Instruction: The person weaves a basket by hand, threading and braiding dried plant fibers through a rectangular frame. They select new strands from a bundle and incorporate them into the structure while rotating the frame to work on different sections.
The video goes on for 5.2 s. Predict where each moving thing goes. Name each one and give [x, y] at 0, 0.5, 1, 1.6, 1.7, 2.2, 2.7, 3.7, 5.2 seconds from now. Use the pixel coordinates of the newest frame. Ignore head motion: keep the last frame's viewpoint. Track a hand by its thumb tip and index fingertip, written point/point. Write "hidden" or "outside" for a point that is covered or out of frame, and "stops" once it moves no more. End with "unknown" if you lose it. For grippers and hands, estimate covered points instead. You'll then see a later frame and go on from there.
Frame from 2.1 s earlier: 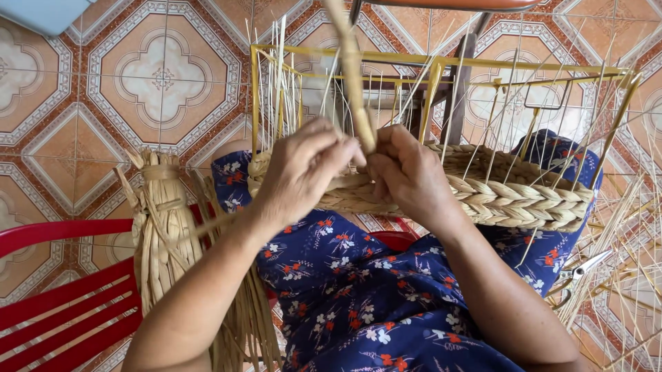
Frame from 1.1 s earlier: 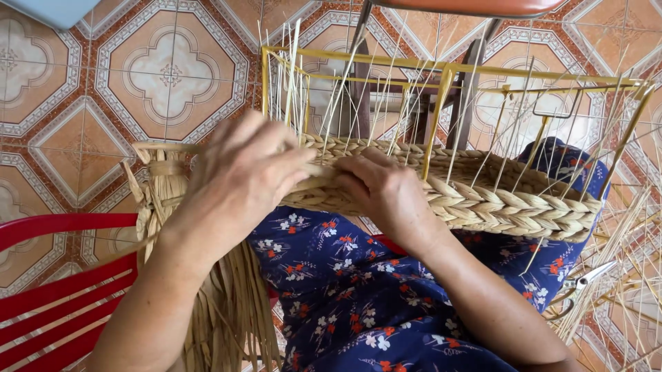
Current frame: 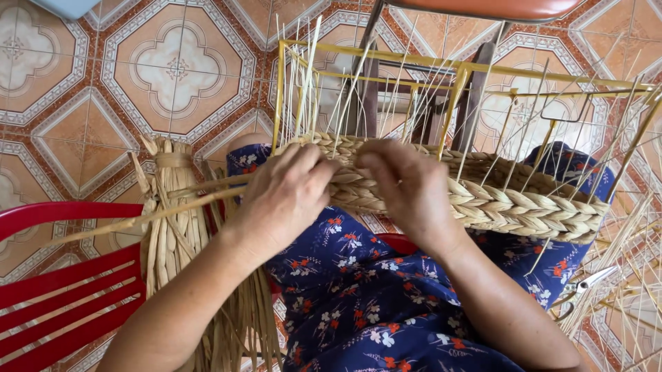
woven basket on yellow wire frame: [457, 157] [455, 160] [450, 162] [446, 161] [446, 161] [445, 164] [440, 163] [438, 166] [440, 168]
dried fiber strand: [155, 214] [271, 70] [116, 116] [150, 177] [135, 188] [338, 94] [284, 183] [299, 85] [287, 117]
left hand: [322, 182]/[328, 164] [330, 161]/[330, 161] [339, 200]/[334, 154] [293, 183]/[294, 172] [291, 180]/[291, 161] [320, 142]/[312, 151] [272, 173]/[262, 167] [297, 137]/[303, 139] [267, 158]/[275, 132]
right hand: [365, 158]/[361, 150] [345, 160]/[349, 152] [343, 161]/[343, 160] [322, 168]/[321, 151] [311, 174]/[312, 157] [338, 153]/[336, 149] [311, 164]/[312, 158] [314, 153]/[313, 146] [297, 151]/[300, 129]

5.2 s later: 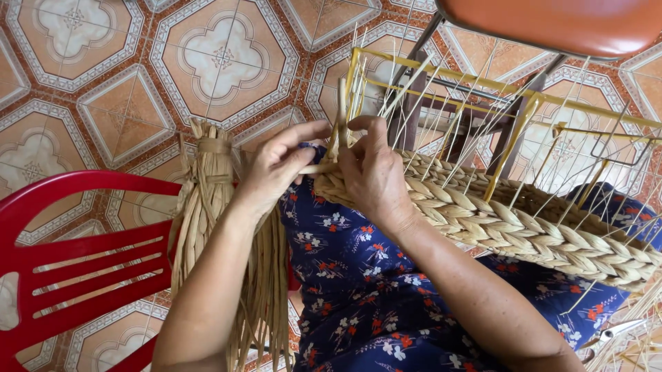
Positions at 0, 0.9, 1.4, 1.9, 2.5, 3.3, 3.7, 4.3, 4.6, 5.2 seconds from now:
woven basket on yellow wire frame: [491, 186] [482, 180] [481, 178] [483, 178] [485, 178] [488, 178] [484, 176] [488, 179] [486, 178] [482, 176]
dried fiber strand: [342, 114] [302, 133] [288, 133] [264, 88] [333, 96] [342, 86] [372, 234] [327, 241] [369, 234] [352, 236]
left hand: [315, 152]/[326, 127] [273, 193]/[283, 197] [312, 171]/[313, 162] [313, 144]/[311, 137] [326, 143]/[335, 137] [324, 143]/[336, 149] [321, 146]/[329, 129] [329, 147]/[332, 143] [343, 145]/[344, 144] [316, 140]/[326, 142]
right hand: [346, 149]/[353, 128] [326, 112]/[317, 107] [303, 142]/[337, 143] [302, 150]/[305, 149] [347, 123]/[352, 96] [347, 142]/[347, 119] [356, 220]/[347, 215] [356, 157]/[352, 137] [357, 163]/[361, 150] [378, 181]/[370, 164]

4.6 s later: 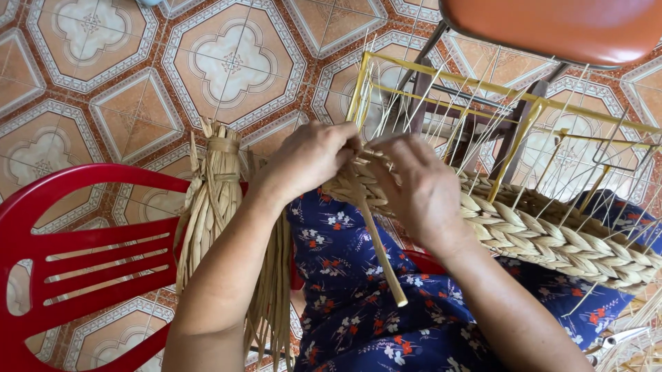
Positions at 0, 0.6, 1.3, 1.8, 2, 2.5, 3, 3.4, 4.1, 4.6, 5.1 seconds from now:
woven basket on yellow wire frame: [490, 188] [486, 186] [460, 198] [446, 206] [452, 209] [465, 202] [465, 202] [465, 202] [472, 197] [468, 195] [480, 199]
dried fiber strand: [376, 238] [360, 239] [348, 267] [341, 266] [341, 266] [341, 266] [341, 266] [341, 266] [341, 266] [341, 266] [373, 202]
dried fiber strand: hidden hidden hidden hidden hidden [334, 192] [363, 230] [361, 210] [359, 185] [352, 178] [398, 165]
left hand: [352, 152]/[353, 151] [326, 146]/[336, 148] [326, 181]/[334, 179] [251, 240]/[248, 243] [246, 238]/[242, 238] [282, 240]/[290, 235] [241, 224]/[244, 220] [229, 206]/[228, 199] [338, 181]/[333, 178] [341, 177]/[338, 171] [356, 176]/[357, 174]
right hand: [366, 169]/[371, 156] [386, 187]/[378, 171] [379, 215]/[368, 203] [382, 216]/[371, 201] [385, 216]/[373, 203] [404, 199]/[396, 165] [496, 172]/[482, 178] [545, 201]/[528, 191] [366, 185]/[370, 183] [352, 184]/[363, 174] [397, 186]/[384, 180]

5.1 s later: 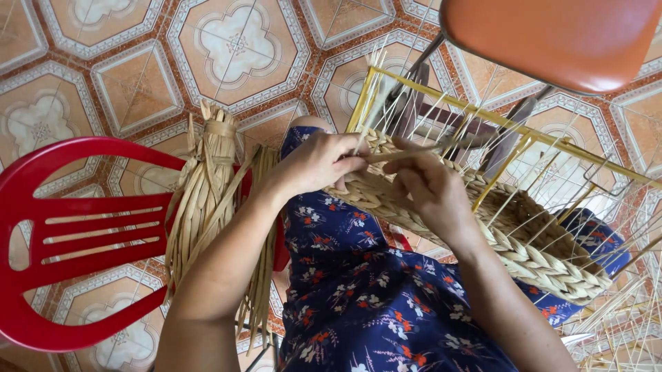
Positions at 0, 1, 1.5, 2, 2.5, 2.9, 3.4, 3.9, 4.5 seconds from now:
dried fiber strand: [378, 188] [394, 214] hidden hidden hidden [410, 228] hidden hidden hidden
dried fiber strand: [403, 155] [391, 180] [393, 176] [485, 154] [438, 172] [458, 207] [508, 243] [425, 172] [422, 200]
left hand: [361, 162]/[362, 161] [363, 140]/[362, 134] [382, 173]/[383, 170] [377, 170]/[377, 165] [373, 165]/[375, 164] [386, 174]/[392, 167] [381, 154]/[378, 149] [394, 177]/[393, 176] [402, 170]/[402, 172]
right hand: [401, 176]/[389, 169] [397, 197]/[406, 185] [403, 175]/[408, 172] [414, 174]/[410, 163] [439, 160]/[433, 164] [432, 196]/[440, 177] [419, 229]/[405, 213] [427, 189]/[417, 185] [436, 207]/[444, 203]

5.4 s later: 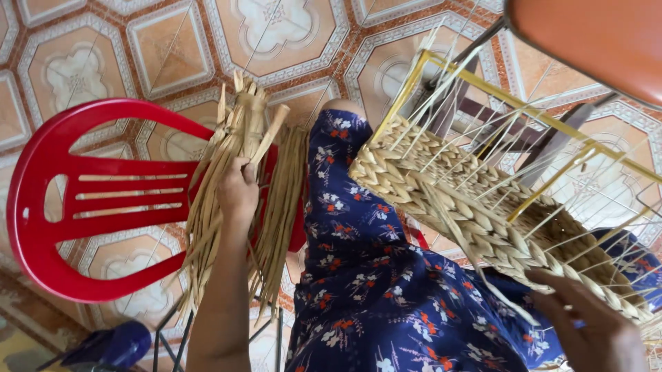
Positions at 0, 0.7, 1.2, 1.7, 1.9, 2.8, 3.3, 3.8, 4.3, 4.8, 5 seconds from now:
woven basket on yellow wire frame: [502, 196] [516, 203] [518, 201] [519, 195] [519, 194] [518, 196] [519, 199] [515, 195] [514, 196] [514, 198] [517, 192]
long dried fiber strand: [264, 147] [378, 186] [538, 241] [562, 289] [567, 289] [557, 309] [491, 177] [548, 220] [495, 256] [484, 234] [559, 327]
left hand: [250, 166]/[250, 165] [415, 194]/[417, 185] [437, 182]/[434, 177] [427, 192]/[425, 187] [432, 174]/[431, 168] [450, 177]/[451, 180] [441, 180]/[436, 177] [450, 186]/[448, 186] [460, 170]/[457, 178] [469, 174]/[462, 159] [465, 161]/[460, 161]

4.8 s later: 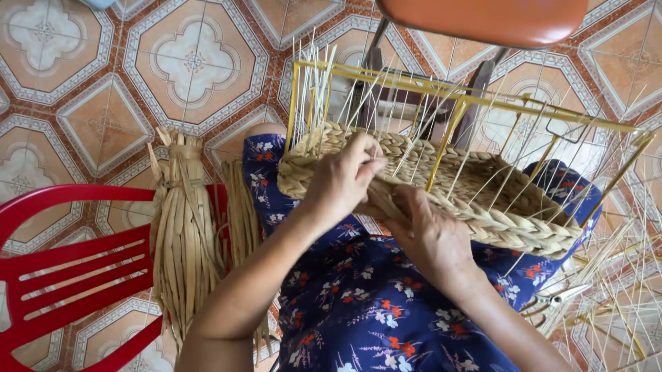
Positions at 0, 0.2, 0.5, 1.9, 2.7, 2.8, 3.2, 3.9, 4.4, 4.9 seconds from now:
woven basket on yellow wire frame: [440, 163] [439, 157] [446, 157] [441, 157] [445, 159] [443, 160] [442, 156] [448, 161] [430, 167] [422, 163]
long dried fiber strand: [414, 207] [496, 271] [529, 213] [533, 227] [517, 264] [459, 93] [449, 188] hidden hidden hidden
left hand: [380, 158]/[371, 146] [372, 147]/[369, 148] [386, 183]/[393, 180] [379, 165]/[376, 155] [394, 177]/[398, 172] [395, 166]/[399, 164] [414, 180]/[425, 173] [350, 143]/[351, 131] [312, 134]/[314, 132] [305, 136]/[307, 133]
right hand: [390, 225]/[408, 189] [395, 214]/[402, 189] [416, 186]/[416, 179] [435, 201]/[429, 181] [420, 178]/[418, 170] [412, 186]/[413, 182] [461, 198]/[473, 179] [529, 252]/[530, 249] [573, 331]/[573, 327] [576, 320]/[575, 321]

